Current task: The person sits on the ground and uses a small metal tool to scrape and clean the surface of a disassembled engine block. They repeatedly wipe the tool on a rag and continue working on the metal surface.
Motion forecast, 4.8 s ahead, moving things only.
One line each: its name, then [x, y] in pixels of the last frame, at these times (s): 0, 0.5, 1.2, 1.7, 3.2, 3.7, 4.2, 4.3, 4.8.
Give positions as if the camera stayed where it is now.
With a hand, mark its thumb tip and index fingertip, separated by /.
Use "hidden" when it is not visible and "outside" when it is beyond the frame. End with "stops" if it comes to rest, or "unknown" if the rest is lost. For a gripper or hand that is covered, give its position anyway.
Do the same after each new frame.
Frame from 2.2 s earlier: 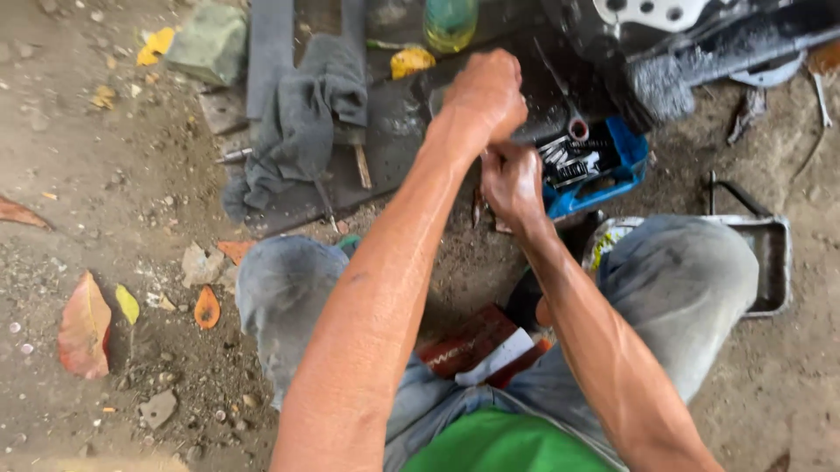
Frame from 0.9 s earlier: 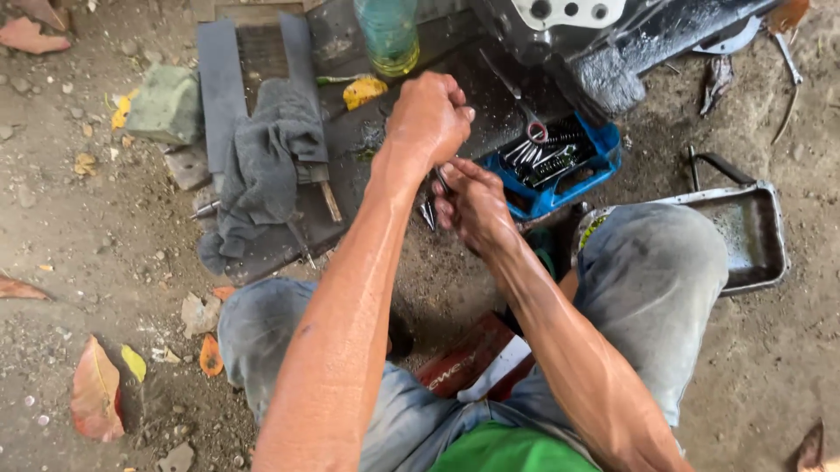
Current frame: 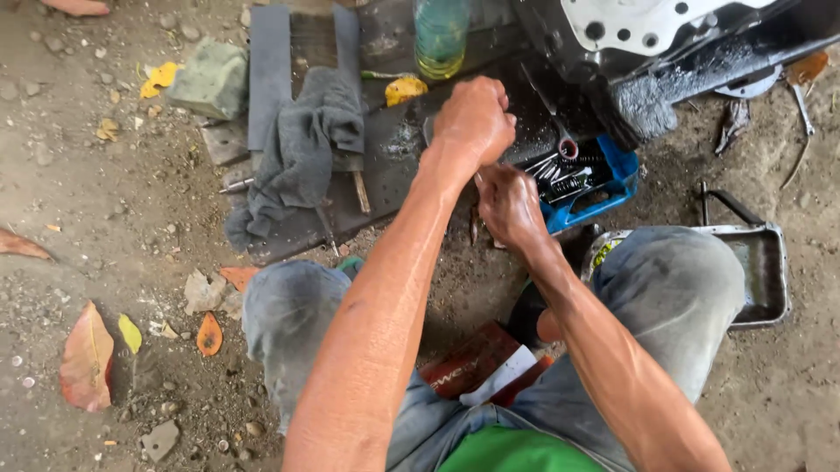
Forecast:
left hand: [502, 123]/[500, 119] [506, 123]/[503, 117] [507, 116]/[499, 122] [505, 119]/[498, 121] [514, 121]/[508, 123] [524, 123]/[516, 124] [511, 123]/[503, 124] [512, 117]/[507, 117] [528, 110]/[504, 121]
right hand: [485, 183]/[487, 196] [484, 174]/[479, 179] [480, 172]/[479, 180] [478, 177]/[478, 184] [471, 173]/[465, 180] [479, 194]/[472, 196] [477, 166]/[469, 173] [480, 184]/[471, 180] [477, 169]/[471, 173]

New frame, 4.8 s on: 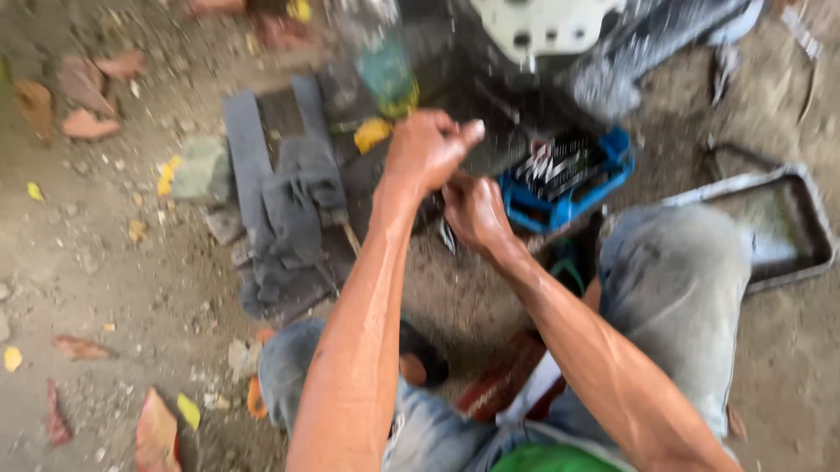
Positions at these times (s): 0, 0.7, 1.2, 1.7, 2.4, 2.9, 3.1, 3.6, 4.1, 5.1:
small metal scraper blade: [444, 191] [443, 193] [443, 189] [450, 195] [448, 195] [448, 195] [450, 191] [456, 181] [452, 174] [442, 181]
left hand: [475, 129]/[459, 143] [479, 120]/[461, 148] [472, 131]/[461, 145] [469, 132]/[462, 142] [463, 139]/[458, 147] [462, 136]/[459, 145] [461, 132]/[458, 139] [473, 122]/[458, 119] [438, 173]/[436, 170] [434, 179]/[426, 171]
right hand: [447, 191]/[444, 196] [447, 207]/[444, 189] [442, 193]/[434, 185] [457, 202]/[448, 195] [450, 197]/[444, 193] [456, 218]/[443, 204] [447, 191]/[442, 193] [462, 196]/[456, 178] [460, 192]/[455, 173] [444, 189]/[437, 188]

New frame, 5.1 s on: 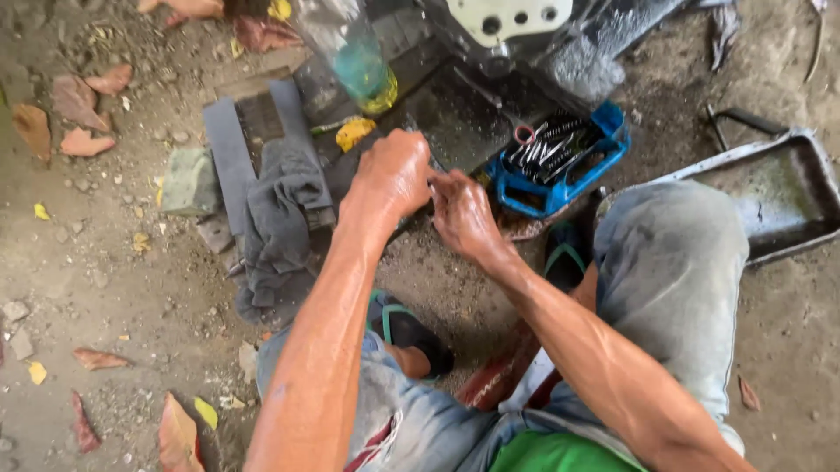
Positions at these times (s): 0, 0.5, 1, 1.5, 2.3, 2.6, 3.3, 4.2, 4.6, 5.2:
small metal scraper blade: [432, 182] [440, 167] [440, 175] [440, 183] hidden hidden [433, 197] [434, 199] hidden hidden
right hand: [434, 191]/[427, 190] [452, 181]/[442, 166] [435, 192]/[431, 186] [444, 205]/[444, 209] [436, 191]/[429, 189] [432, 198]/[428, 200] [434, 210]/[427, 217] [438, 201]/[426, 201] [439, 190]/[432, 178] [438, 200]/[433, 199]

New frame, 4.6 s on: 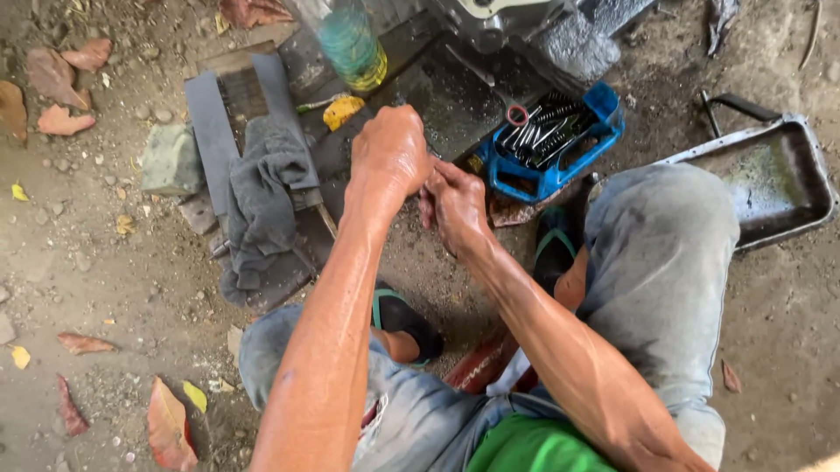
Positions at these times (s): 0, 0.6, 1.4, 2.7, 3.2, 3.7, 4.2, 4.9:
small metal scraper blade: hidden hidden hidden [464, 188] [465, 179] [438, 176] hidden hidden
right hand: [432, 173]/[424, 160] [431, 183]/[425, 183] [431, 181]/[428, 184] [470, 206]/[466, 191] [469, 197]/[465, 173] [448, 185]/[440, 172] [440, 174]/[429, 153] [444, 189]/[438, 178]

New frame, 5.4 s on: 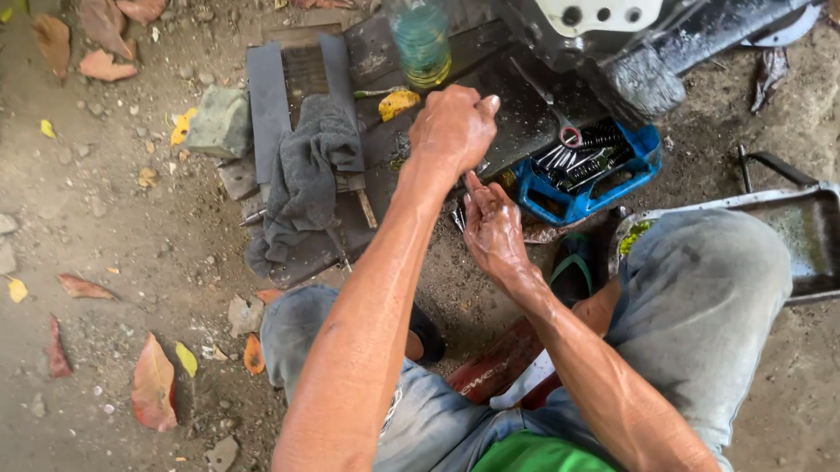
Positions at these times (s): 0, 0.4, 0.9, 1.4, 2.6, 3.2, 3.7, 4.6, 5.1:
small metal scraper blade: [467, 178] [464, 186] [459, 195] hidden [468, 178] [461, 175] [460, 183] [466, 183] [480, 166]
left hand: [489, 100]/[482, 125] [482, 119]/[482, 136] [475, 136]/[485, 136] [474, 134]/[480, 124] [470, 124]/[476, 92] [465, 128]/[476, 102] [470, 125]/[476, 103] [482, 122]/[488, 108] [482, 126]/[487, 109]
right hand: [472, 198]/[469, 175] [465, 194]/[458, 189] [461, 209]/[458, 187] [462, 204]/[459, 198] [477, 200]/[472, 185] [467, 194]/[463, 183] [467, 201]/[463, 187] [465, 196]/[457, 197] [481, 190]/[468, 180]

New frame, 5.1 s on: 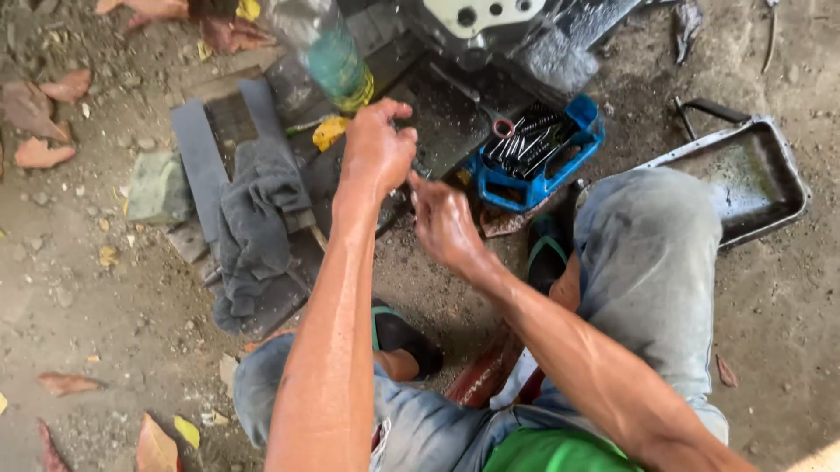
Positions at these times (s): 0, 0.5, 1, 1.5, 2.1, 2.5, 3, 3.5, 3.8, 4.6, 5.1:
small metal scraper blade: [413, 176] [410, 183] [407, 190] [408, 192] [408, 195] [407, 192] [406, 188] [443, 196] [457, 185] hidden hidden
metal engine valve: [423, 169] [420, 172] [417, 175] [416, 170] [417, 180] [416, 177] [416, 175] [404, 184] [404, 186] hidden hidden
left hand: [409, 137]/[411, 119] [407, 141]/[410, 123] [403, 135]/[406, 117] [404, 134]/[409, 116] [410, 139]/[414, 125] [412, 139]/[415, 126] [403, 136]/[406, 121] [416, 143]/[404, 124] [384, 169]/[380, 170] [403, 173]/[397, 164] [422, 94]/[405, 134]
right hand: [419, 199]/[406, 191] [411, 198]/[406, 202] [419, 207]/[405, 187] [416, 198]/[410, 179] [416, 208]/[405, 192] [413, 206]/[406, 197] [418, 214]/[406, 190] [456, 205]/[452, 195] [467, 194]/[464, 181] [421, 179]/[404, 160] [416, 195]/[407, 185]

